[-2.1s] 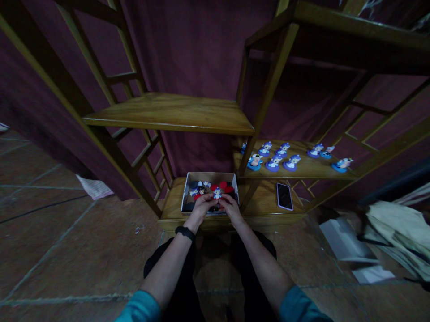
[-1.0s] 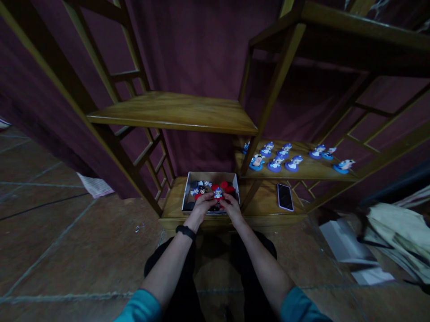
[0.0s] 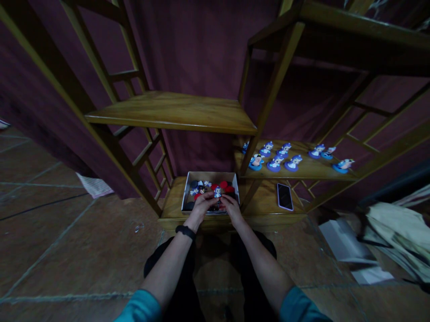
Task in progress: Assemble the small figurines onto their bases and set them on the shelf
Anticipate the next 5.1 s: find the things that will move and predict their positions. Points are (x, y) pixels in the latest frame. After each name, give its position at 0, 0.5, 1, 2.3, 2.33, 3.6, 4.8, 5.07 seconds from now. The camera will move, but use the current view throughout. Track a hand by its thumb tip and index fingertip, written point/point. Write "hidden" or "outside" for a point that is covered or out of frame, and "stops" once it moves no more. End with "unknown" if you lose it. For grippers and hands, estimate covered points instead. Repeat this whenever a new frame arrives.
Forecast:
white and purple duck figurine with red base: (217, 194) (220, 195) (219, 198) (216, 205) (215, 206) (218, 211) stops
left hand: (219, 200)/(217, 195) (220, 203)/(219, 195) (216, 199)/(216, 195) (216, 207)/(215, 204) (216, 208)/(215, 204) (219, 213)/(215, 209) stops
right hand: (221, 198)/(221, 195) (222, 200)/(222, 197) (220, 201)/(219, 197) (221, 211)/(219, 202) (220, 211)/(218, 202) (220, 217)/(220, 209) stops

